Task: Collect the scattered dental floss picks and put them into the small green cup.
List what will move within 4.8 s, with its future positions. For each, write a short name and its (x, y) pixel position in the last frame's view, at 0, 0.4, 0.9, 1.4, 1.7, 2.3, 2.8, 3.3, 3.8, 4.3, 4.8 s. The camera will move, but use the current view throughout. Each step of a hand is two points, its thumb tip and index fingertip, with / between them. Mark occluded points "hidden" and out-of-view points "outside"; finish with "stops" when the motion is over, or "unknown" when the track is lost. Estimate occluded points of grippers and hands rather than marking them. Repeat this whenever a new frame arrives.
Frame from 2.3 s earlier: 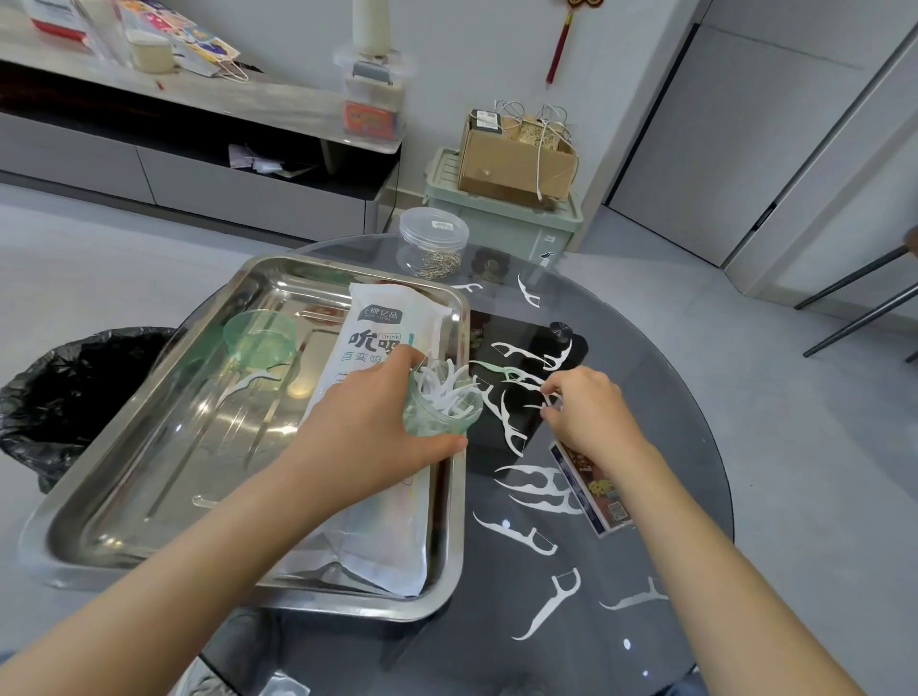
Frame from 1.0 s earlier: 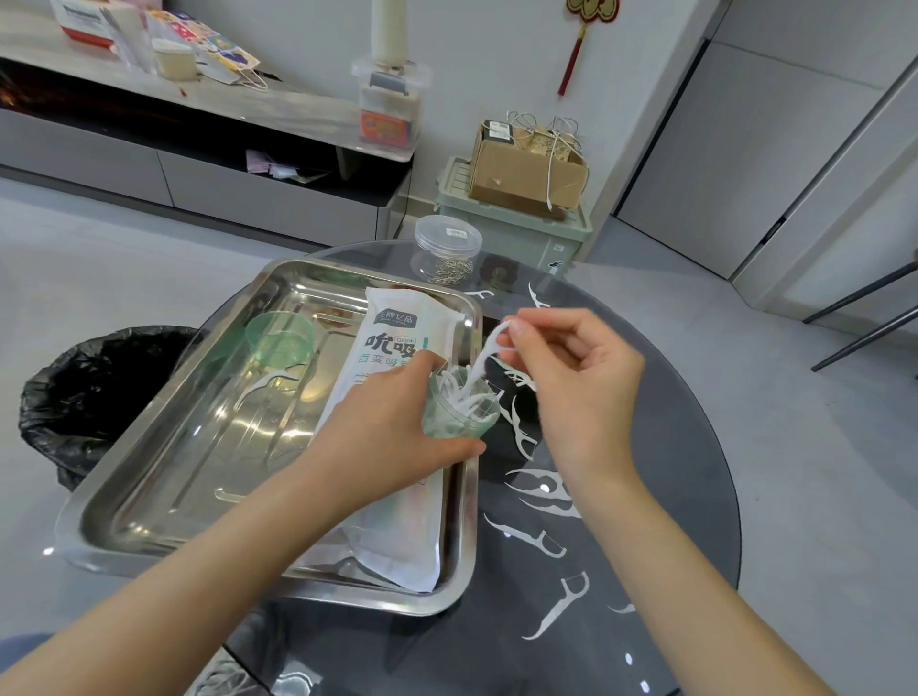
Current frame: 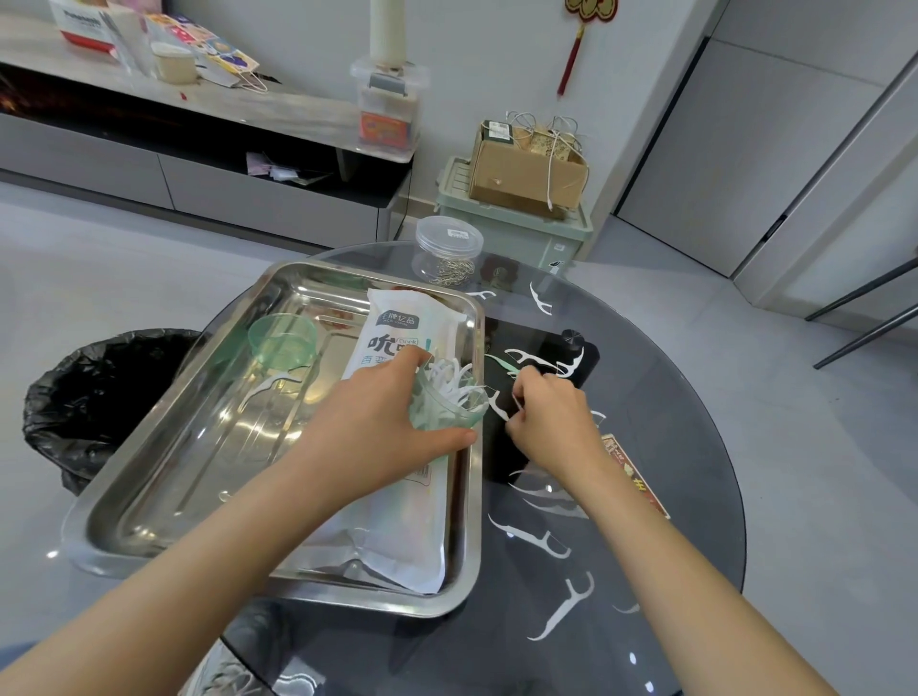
small green cup: (449, 402) (458, 408) (458, 405) (444, 398) (445, 400) (457, 409) (456, 402) (490, 395) (514, 399) (480, 400) (465, 400)
white floss pick: (516, 403) (496, 386) (460, 377) hidden hidden hidden hidden hidden hidden hidden hidden
white floss pick: (499, 409) (499, 409) (499, 409) (496, 405) (488, 392) (478, 358) (453, 374) hidden hidden hidden hidden
white floss pick: hidden (575, 417) (575, 417) (575, 417) (575, 417) hidden hidden (579, 416) (562, 415) (563, 420) (519, 432)
left hand: (483, 425)/(436, 337) (488, 436)/(451, 355) (489, 431)/(451, 354) (476, 417)/(425, 358) (479, 418)/(429, 357) (488, 436)/(442, 373) (492, 426)/(447, 365) (520, 417)/(475, 346) (548, 424)/(501, 342) (514, 421)/(464, 348) (499, 425)/(450, 349)
right hand: (526, 408)/(520, 392) (502, 373)/(491, 358) (480, 362)/(472, 358) (496, 413)/(502, 407) (508, 402)/(496, 394) (478, 375)/(463, 333) (462, 374)/(455, 373) (577, 421)/(584, 420) (590, 423)/(587, 417) (597, 423)/(598, 420) (534, 446)/(550, 448)

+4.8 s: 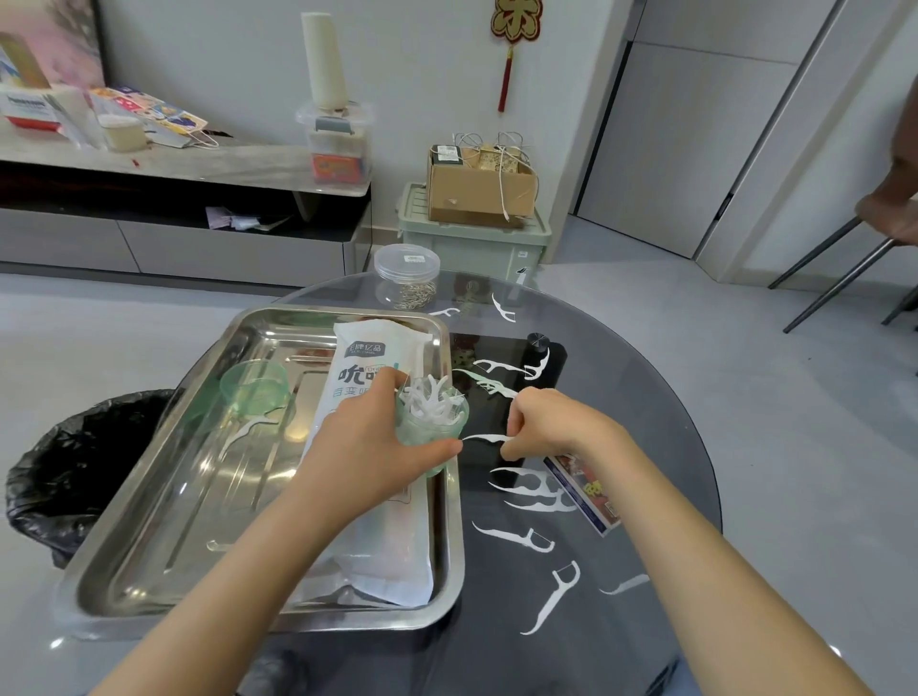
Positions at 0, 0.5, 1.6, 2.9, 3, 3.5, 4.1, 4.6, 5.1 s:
small green cup: (432, 416) (436, 418) (438, 409) (437, 408) (437, 411) (450, 401) (444, 408) (435, 410) (436, 410)
white floss pick: (489, 438) (447, 394) hidden hidden hidden hidden hidden hidden hidden
white floss pick: (502, 389) hidden (501, 394) (500, 391) (500, 391) (496, 390) (504, 404) (499, 422) (493, 418)
left hand: (465, 434)/(412, 370) (468, 435)/(424, 369) (471, 412)/(451, 332) (466, 414)/(450, 322) (466, 418)/(458, 349) (479, 418)/(426, 294) (474, 427)/(428, 318) (469, 426)/(427, 325) (468, 431)/(431, 337)
right hand: (510, 449)/(525, 449) (453, 394)/(432, 385) (521, 396)/(509, 392) (475, 336)/(457, 342) (509, 354)/(496, 347) (523, 402)/(508, 393) (536, 418)/(536, 409) (543, 414)/(537, 407) (507, 440)/(531, 429)

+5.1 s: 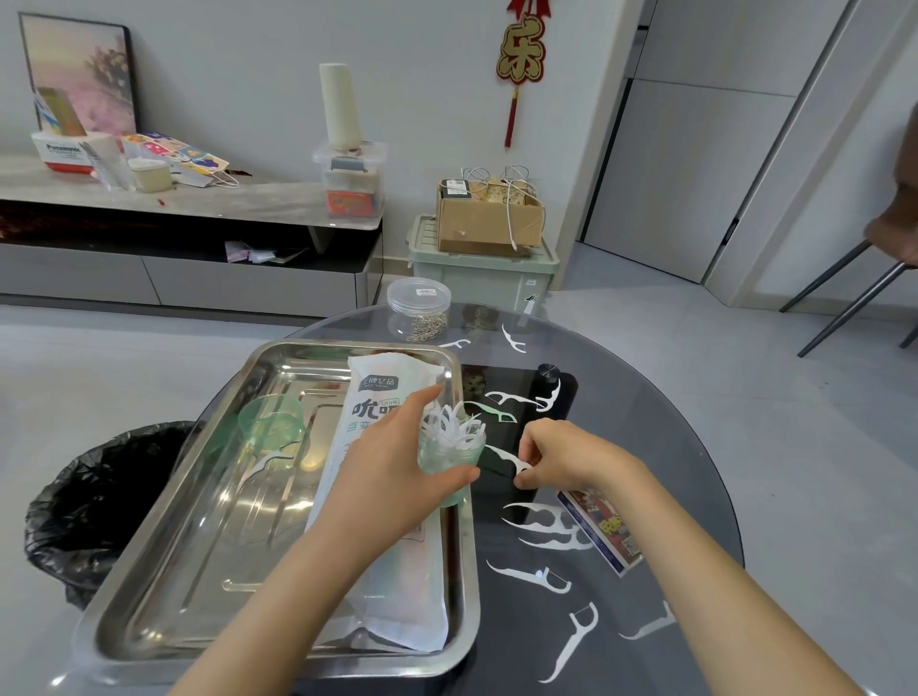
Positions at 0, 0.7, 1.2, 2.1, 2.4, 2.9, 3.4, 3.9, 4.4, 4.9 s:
small green cup: (450, 446) (464, 445) (488, 423) (490, 418) (465, 419) (463, 423) (479, 430) (488, 429) (497, 458) (503, 485)
small colorful card box: (602, 528) (602, 528) (602, 528) (602, 528) (602, 528) (602, 528) (602, 528) (602, 528) (600, 514) (619, 465)
white floss pick: (508, 458) (485, 413) hidden hidden hidden hidden hidden hidden hidden hidden
white floss pick: (549, 397) (549, 397) (549, 397) (532, 396) (502, 422) (513, 430) (512, 395) (496, 389) hidden hidden
left hand: (482, 468)/(445, 373) (493, 468)/(458, 380) (516, 434)/(486, 341) (516, 442)/(471, 347) (493, 437)/(448, 353) (492, 432)/(449, 367) (506, 444)/(464, 374) (520, 440)/(482, 381) (524, 476)/(491, 401) (532, 511)/(499, 428)
right hand: (520, 475)/(544, 463) (463, 410)/(463, 401) (558, 322)/(535, 333) (564, 409)/(563, 410) (514, 414)/(529, 407) (557, 424)/(551, 425) (519, 365)/(506, 360) (510, 376)/(500, 372) (595, 526)/(618, 474) (614, 488)/(632, 462)

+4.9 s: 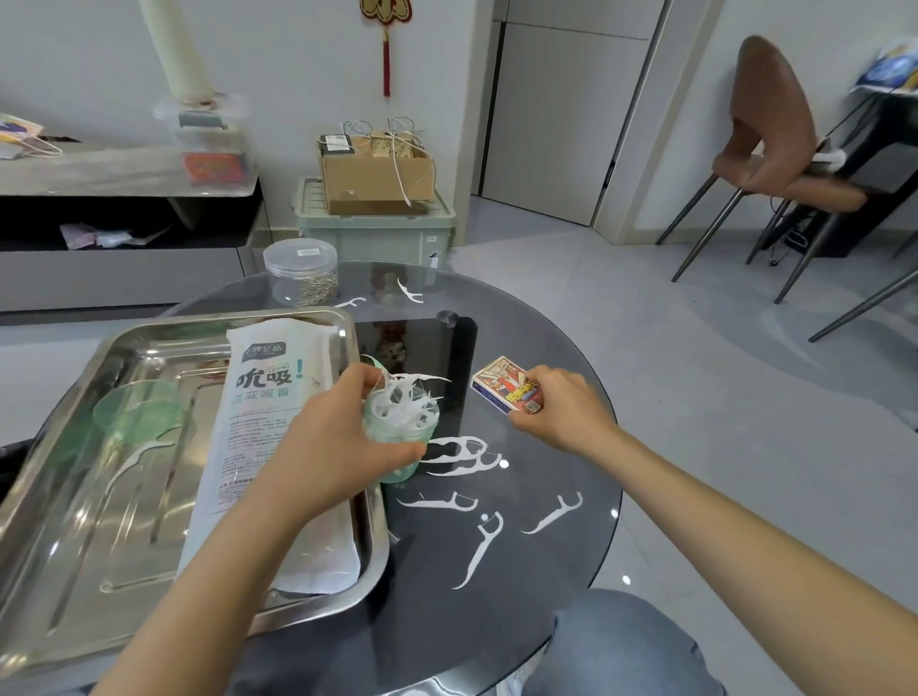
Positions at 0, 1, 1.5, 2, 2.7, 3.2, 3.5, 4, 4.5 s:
small green cup: (399, 425) (384, 409) (388, 422) (398, 421) (385, 420) (385, 417) (389, 421) (401, 424) (391, 423)
small colorful card box: (509, 387) (485, 396) stops
white floss pick: (453, 458) (439, 446) (436, 373) (384, 383) hidden hidden hidden hidden hidden
white floss pick: (468, 468) (468, 468) (468, 468) (468, 468) (468, 468) (444, 442) (443, 372) (401, 391) hidden
left hand: (428, 442)/(390, 371) (412, 424)/(369, 354) (418, 439)/(377, 374) (430, 428)/(391, 366) (414, 410)/(395, 330) (417, 423)/(347, 309) (420, 435)/(372, 365) (442, 441)/(396, 375) (431, 428)/(375, 364)
right hand: (512, 411)/(527, 386) (453, 454)/(448, 449) (454, 386)/(451, 368) (385, 373)/(382, 365) (446, 463)/(451, 427) (472, 443)/(456, 441) (481, 371)/(465, 375) (401, 399)/(404, 389) (457, 453)/(477, 443)

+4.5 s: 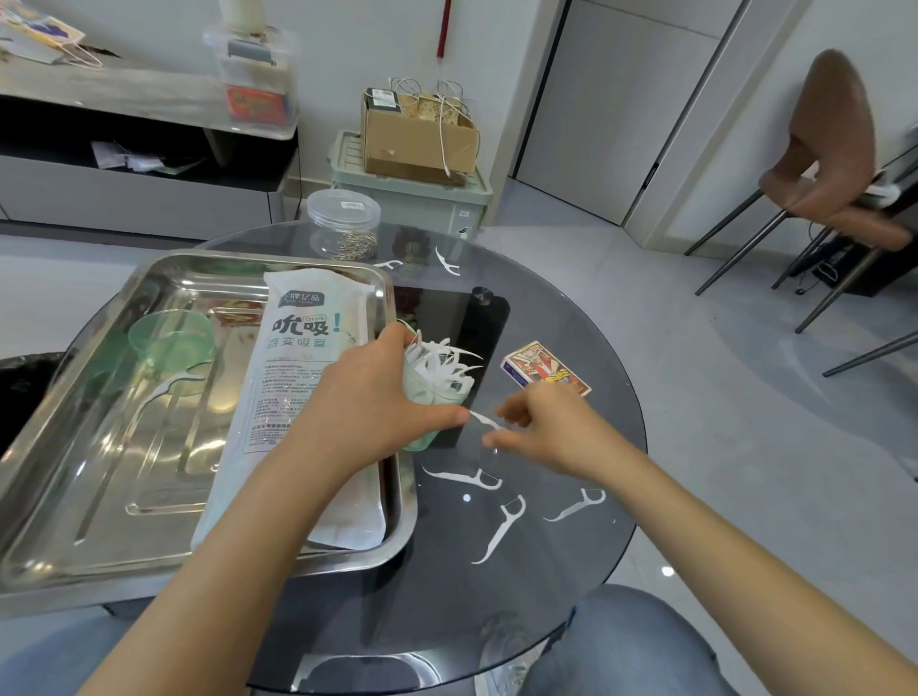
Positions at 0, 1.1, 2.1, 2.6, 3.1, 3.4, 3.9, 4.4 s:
white floss pick: (488, 422) (472, 442) (462, 349) (451, 313) (414, 347) hidden hidden hidden
white floss pick: (463, 476) (463, 476) (463, 476) (463, 476) (463, 476) (463, 476) (448, 475) (485, 348)
left hand: (476, 401)/(423, 328) (469, 402)/(421, 336) (477, 415)/(435, 350) (469, 388)/(417, 334) (475, 388)/(426, 332) (466, 402)/(410, 347) (460, 409)/(398, 353) (458, 424)/(400, 353)
right hand: (486, 431)/(505, 423) (499, 455)/(511, 444) (449, 356)/(424, 368) (484, 280)/(476, 275) (432, 350)/(441, 353) (487, 346)/(466, 343) (475, 468)/(476, 474) (527, 352)/(514, 364)

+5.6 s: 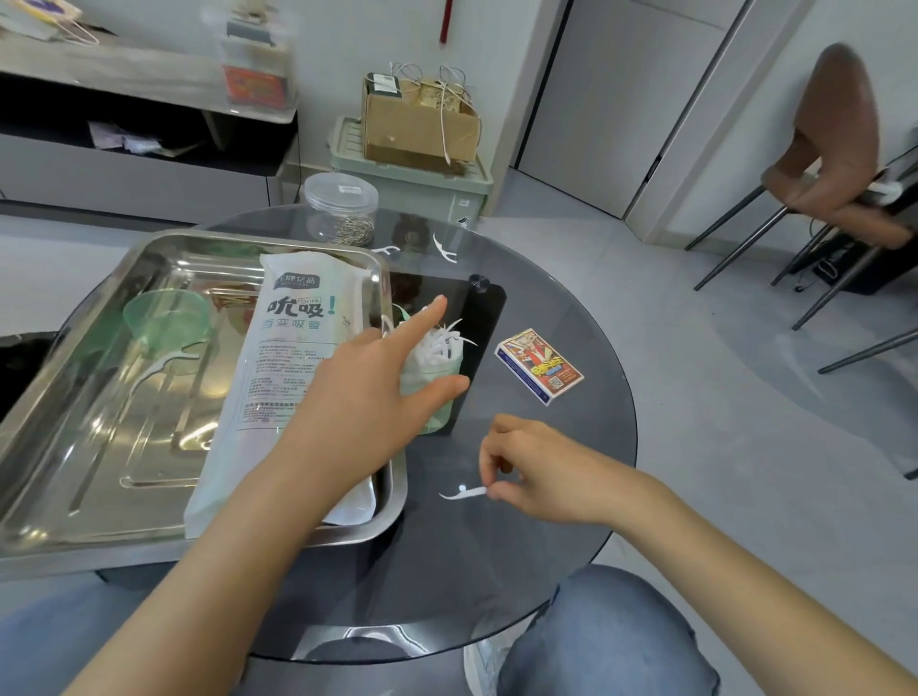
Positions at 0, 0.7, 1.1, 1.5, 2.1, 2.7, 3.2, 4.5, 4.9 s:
small green cup: (430, 373) (430, 375) (426, 372) (438, 381) (459, 387) (472, 401) (471, 400) (405, 333) (400, 332)
white floss pick: (466, 492) (445, 446) (475, 414) (461, 348) hidden hidden hidden hidden hidden
white floss pick: (557, 489) (557, 489) (557, 489) (557, 489) (562, 492) (544, 444) (503, 374) hidden hidden
white floss pick: hidden hidden hidden hidden hidden (469, 337) (469, 337) (442, 326) (425, 254)
left hand: (471, 372)/(450, 278) (472, 392)/(399, 269) (466, 389)/(393, 261) (478, 405)/(409, 295) (500, 400)/(466, 267) (508, 422)/(451, 289) (507, 428)/(445, 300) (444, 346)/(361, 247) (439, 349)/(358, 256)
right hand: (487, 485)/(484, 485) (490, 452)/(457, 427) (491, 424)/(480, 413) (475, 330)/(452, 338) (566, 488)/(556, 460) (566, 448)/(566, 445) (501, 372)/(485, 379) (445, 356)/(460, 344) (417, 270)/(416, 270)

